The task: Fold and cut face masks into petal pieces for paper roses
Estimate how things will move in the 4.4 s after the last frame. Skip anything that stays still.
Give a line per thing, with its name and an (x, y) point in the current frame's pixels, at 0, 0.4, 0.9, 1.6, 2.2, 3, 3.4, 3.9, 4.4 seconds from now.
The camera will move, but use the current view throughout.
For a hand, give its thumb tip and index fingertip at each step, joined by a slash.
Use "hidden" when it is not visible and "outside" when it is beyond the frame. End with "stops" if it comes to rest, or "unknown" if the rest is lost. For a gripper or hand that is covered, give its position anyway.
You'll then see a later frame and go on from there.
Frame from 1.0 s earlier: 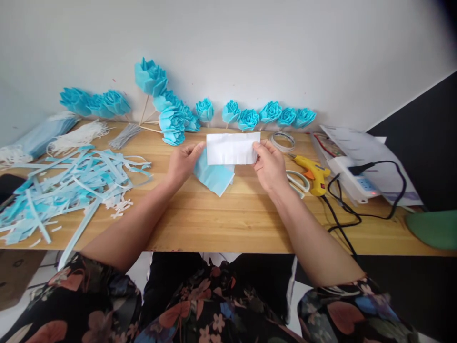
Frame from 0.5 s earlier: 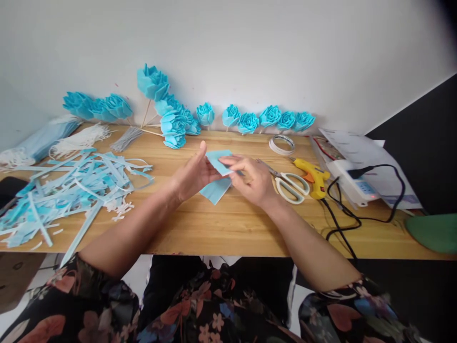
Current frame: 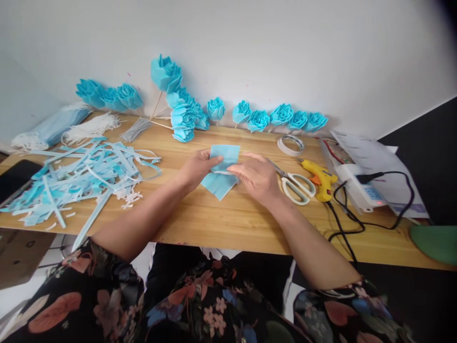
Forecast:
blue and white mask piece: (224, 158) (232, 168) (236, 170) (234, 162) stops
left hand: (229, 158)/(229, 159) (242, 171)/(240, 174) (240, 158)/(236, 166) (231, 154)/(228, 165) (236, 158)/(233, 165) (235, 159)/(232, 163) (233, 158)/(229, 162) (233, 159)/(230, 166) (234, 159)/(227, 168)
right hand: (234, 170)/(227, 172) (241, 163)/(236, 164) (241, 161)/(238, 152) (244, 156)/(246, 164) (246, 154)/(252, 165) (240, 168)/(237, 150) (241, 162)/(237, 159) stops

